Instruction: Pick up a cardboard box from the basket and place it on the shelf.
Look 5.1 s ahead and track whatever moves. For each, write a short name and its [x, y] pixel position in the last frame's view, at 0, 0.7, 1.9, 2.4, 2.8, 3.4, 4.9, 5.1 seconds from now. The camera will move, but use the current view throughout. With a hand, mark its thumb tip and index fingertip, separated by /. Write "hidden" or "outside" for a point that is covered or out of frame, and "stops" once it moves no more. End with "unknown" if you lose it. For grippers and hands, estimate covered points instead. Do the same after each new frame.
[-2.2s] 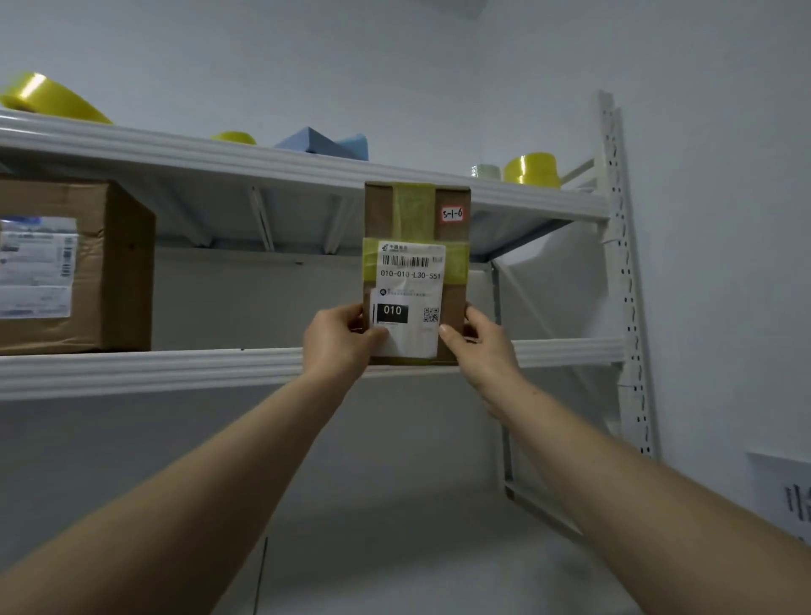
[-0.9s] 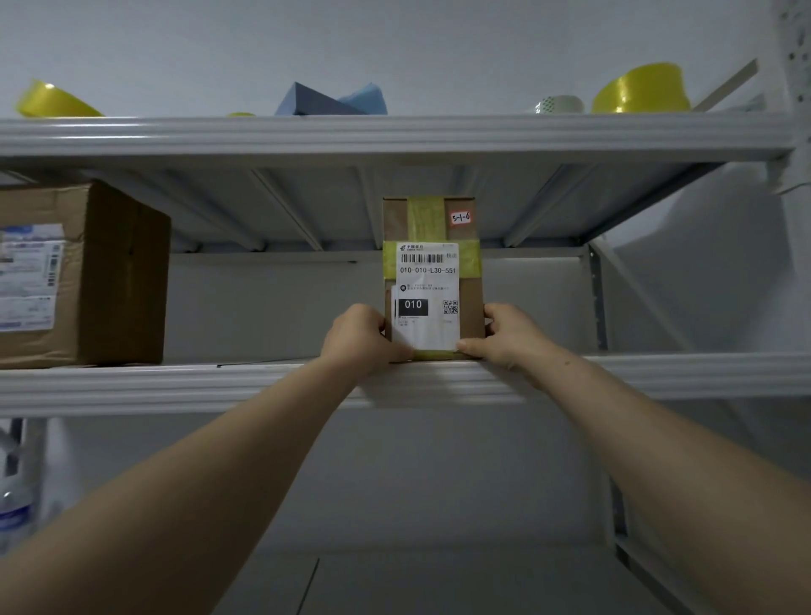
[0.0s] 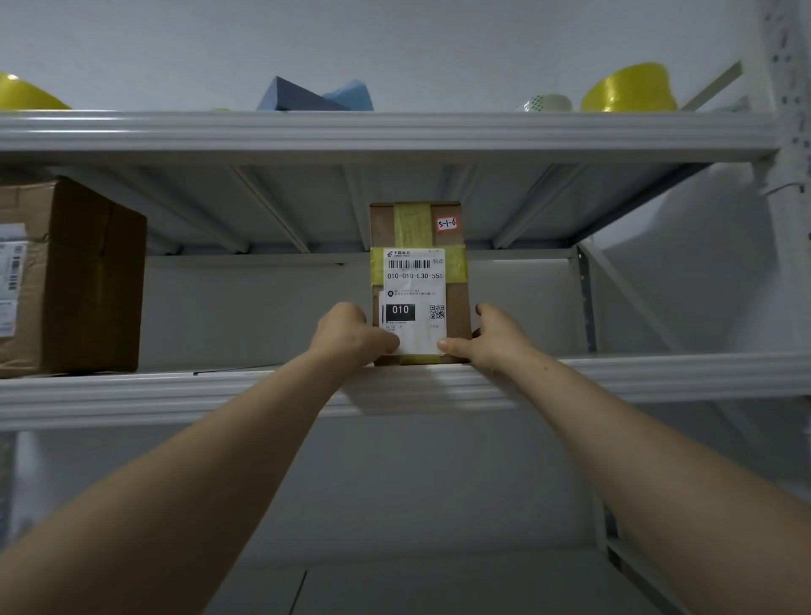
left hand: [391, 345]/[376, 349] [606, 455]/[588, 381] unknown
right hand: [440, 340]/[472, 315] [658, 413]/[725, 370] unknown

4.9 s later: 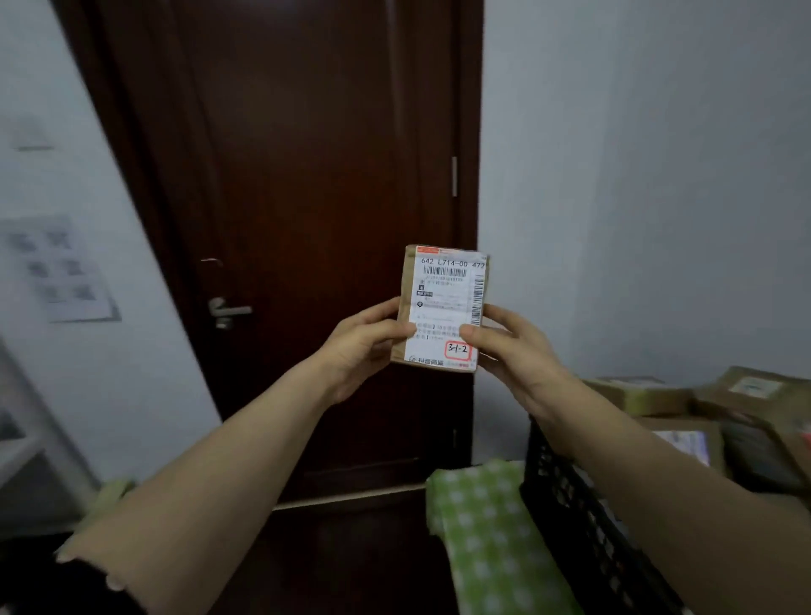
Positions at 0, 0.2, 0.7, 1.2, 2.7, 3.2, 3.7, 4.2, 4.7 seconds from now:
small cardboard box with white label, sticker 3-1-2: [442, 308] [289, 295] hidden hidden hidden hidden hidden hidden hidden
left hand: [420, 329]/[421, 301] [258, 319]/[269, 295] unknown
right hand: [457, 332]/[470, 309] [308, 322]/[325, 288] unknown

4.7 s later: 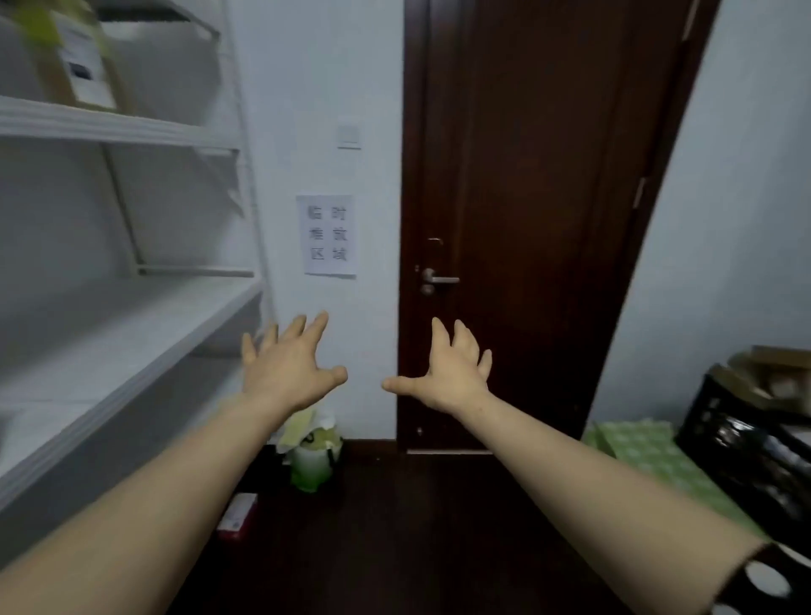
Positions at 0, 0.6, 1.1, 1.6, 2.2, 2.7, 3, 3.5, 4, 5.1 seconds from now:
small cardboard box with white label, red top corners: hidden outside outside outside outside [771, 343] [636, 335] [548, 362] [536, 385] outside
left hand: [344, 364]/[322, 304] outside/[803, 418] outside outside outside [759, 345]/[737, 344] [634, 340]/[615, 338] [540, 373]/[530, 365] [531, 395]/[517, 381] unknown
right hand: [381, 377]/[437, 313] outside outside outside outside [783, 352]/[747, 338] [649, 348]/[612, 325] [561, 370]/[518, 342] [568, 390]/[483, 367] outside

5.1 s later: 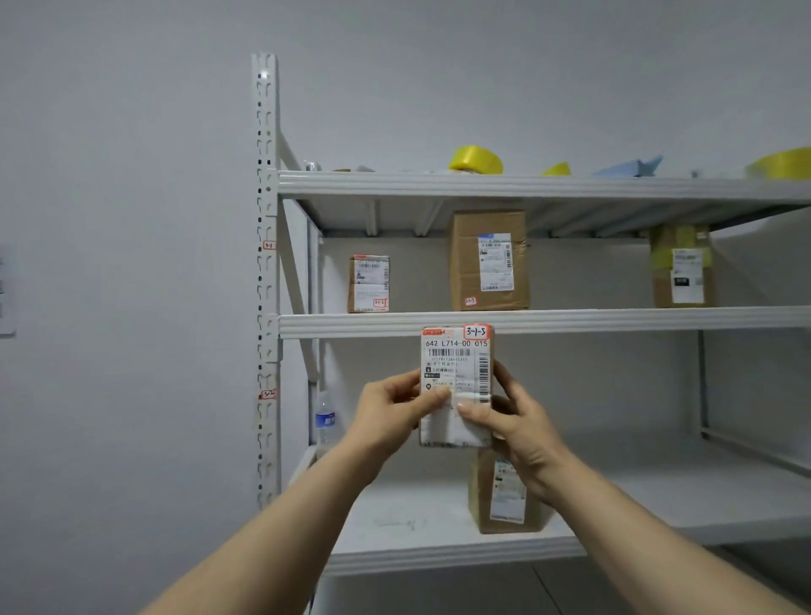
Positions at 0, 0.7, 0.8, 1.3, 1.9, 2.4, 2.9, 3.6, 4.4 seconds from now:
small cardboard box with white label, red top corners: [456, 385] [620, 321] [635, 307] [646, 278] [642, 278] [651, 279] stops
left hand: [445, 393]/[446, 374] [595, 343]/[597, 321] [612, 329]/[617, 314] [626, 299]/[620, 286] [624, 300]/[625, 286] [638, 300]/[638, 291] [647, 300]/[641, 300] [658, 297]/[647, 293] [658, 298]/[642, 297]
right hand: [458, 410]/[478, 355] [604, 345]/[619, 310] [620, 328]/[628, 299] [636, 290]/[633, 276] [631, 291]/[632, 279] [640, 293]/[650, 277] [677, 282]/[692, 268] [688, 278]/[687, 281] [691, 281]/[693, 282]

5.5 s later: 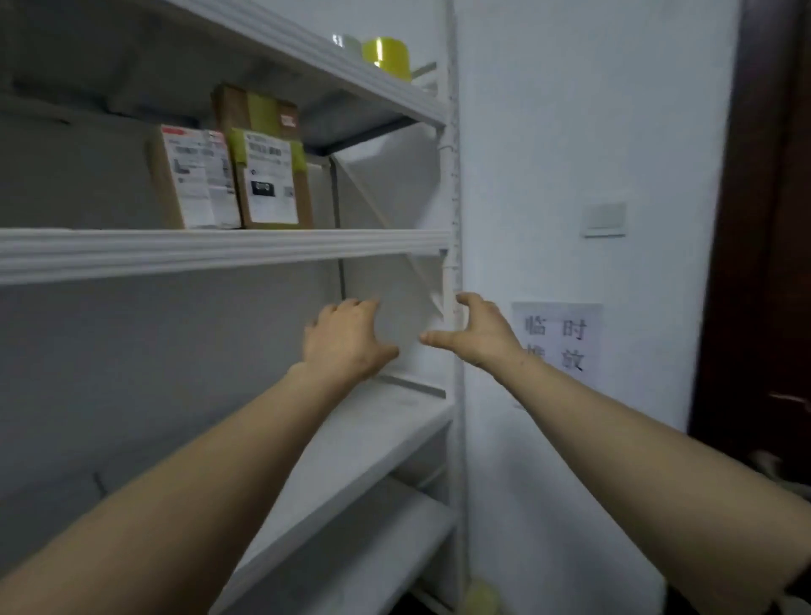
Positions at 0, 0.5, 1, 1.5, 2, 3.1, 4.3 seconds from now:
left hand: [395, 344]/[376, 295] outside unknown
right hand: [416, 331]/[458, 293] outside unknown

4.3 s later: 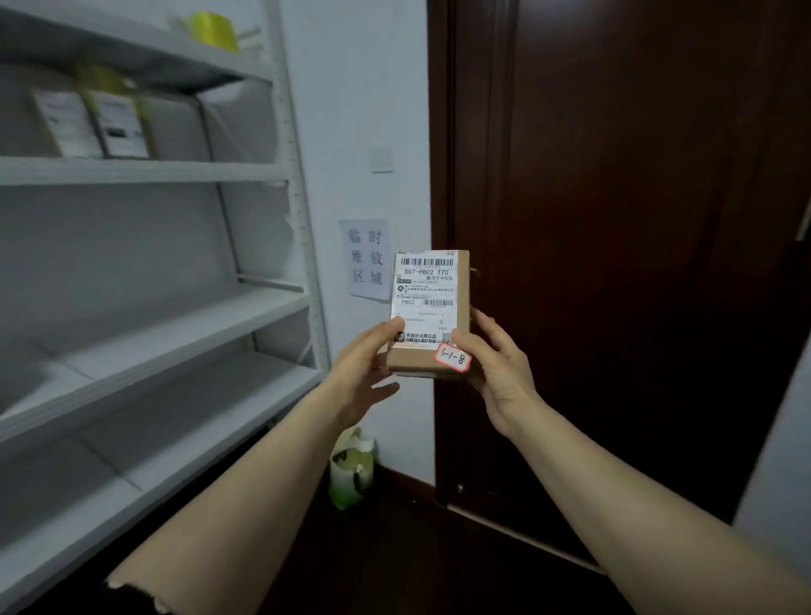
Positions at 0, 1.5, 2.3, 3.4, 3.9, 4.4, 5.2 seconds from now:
small cardboard box with tilted sticker 3-1-8: [430, 312] [280, 162] [237, 127] [202, 131] [202, 132] [210, 132] [215, 133]
left hand: [405, 326]/[408, 334] [267, 175]/[260, 167] [228, 147]/[224, 136] [192, 152]/[181, 148] [190, 152]/[181, 151] [196, 152]/[190, 153] [238, 177]/[232, 155]
right hand: [449, 337]/[467, 309] [294, 177]/[288, 168] [245, 145]/[242, 131] [205, 150]/[207, 151] [204, 150]/[210, 154] [213, 150]/[217, 155] [252, 174]/[259, 159]

